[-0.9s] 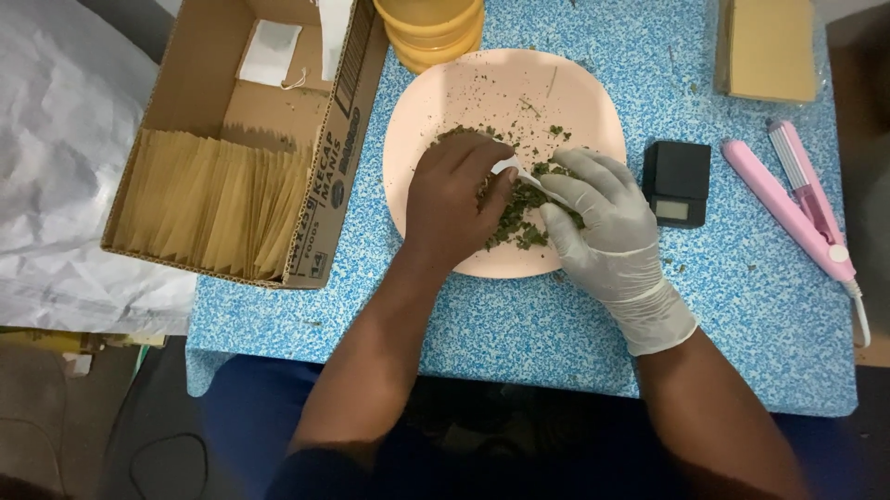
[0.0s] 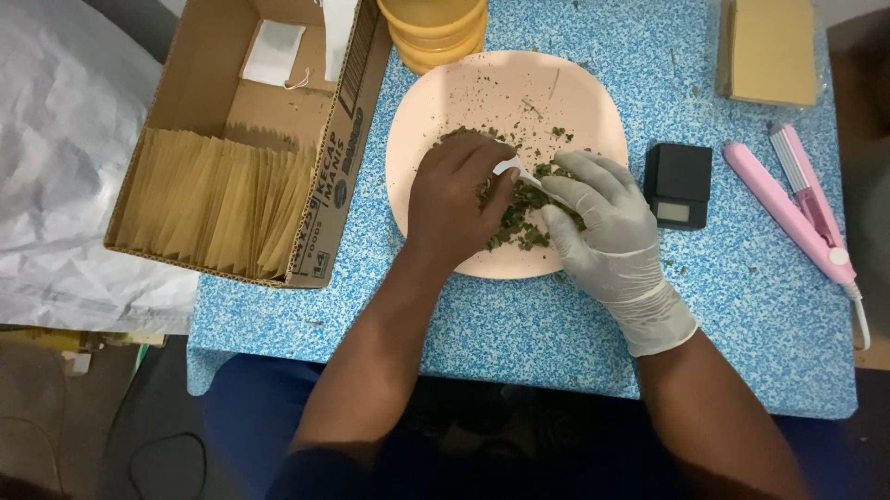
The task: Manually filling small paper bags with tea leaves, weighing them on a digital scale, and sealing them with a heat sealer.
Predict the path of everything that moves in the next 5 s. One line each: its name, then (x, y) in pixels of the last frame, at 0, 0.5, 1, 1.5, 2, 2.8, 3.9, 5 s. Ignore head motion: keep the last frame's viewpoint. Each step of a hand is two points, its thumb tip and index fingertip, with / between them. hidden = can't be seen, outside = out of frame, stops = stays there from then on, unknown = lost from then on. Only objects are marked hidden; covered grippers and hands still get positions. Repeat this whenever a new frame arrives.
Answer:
left hand: (515, 169)/(514, 149) (515, 169)/(512, 150) (514, 167)/(512, 149) (513, 168)/(511, 151) (512, 167)/(511, 150) (507, 165)/(503, 147) (503, 166)/(502, 149) (494, 163)/(494, 146)
right hand: (548, 201)/(549, 181) (547, 201)/(548, 181) (546, 203)/(547, 183) (546, 204)/(546, 182) (543, 205)/(546, 183) (549, 196)/(553, 177) (573, 183)/(567, 168) (682, 144)/(672, 92)

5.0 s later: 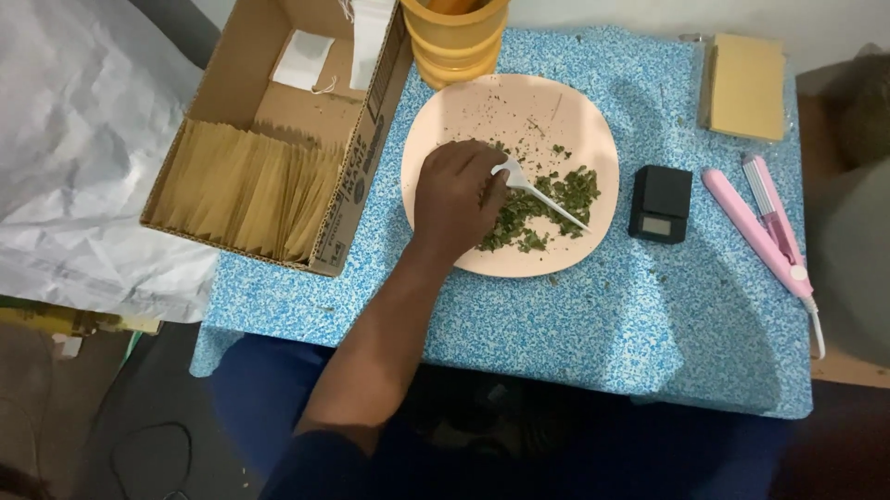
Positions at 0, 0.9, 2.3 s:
white plastic spoon: (538, 194) (529, 183) (517, 181)
left hand: (505, 172)/(506, 157) (495, 163)/(493, 150) (479, 137)/(477, 117)
right hand: (670, 162)/(663, 119) (532, 161)/(535, 136) (512, 152)/(518, 130)

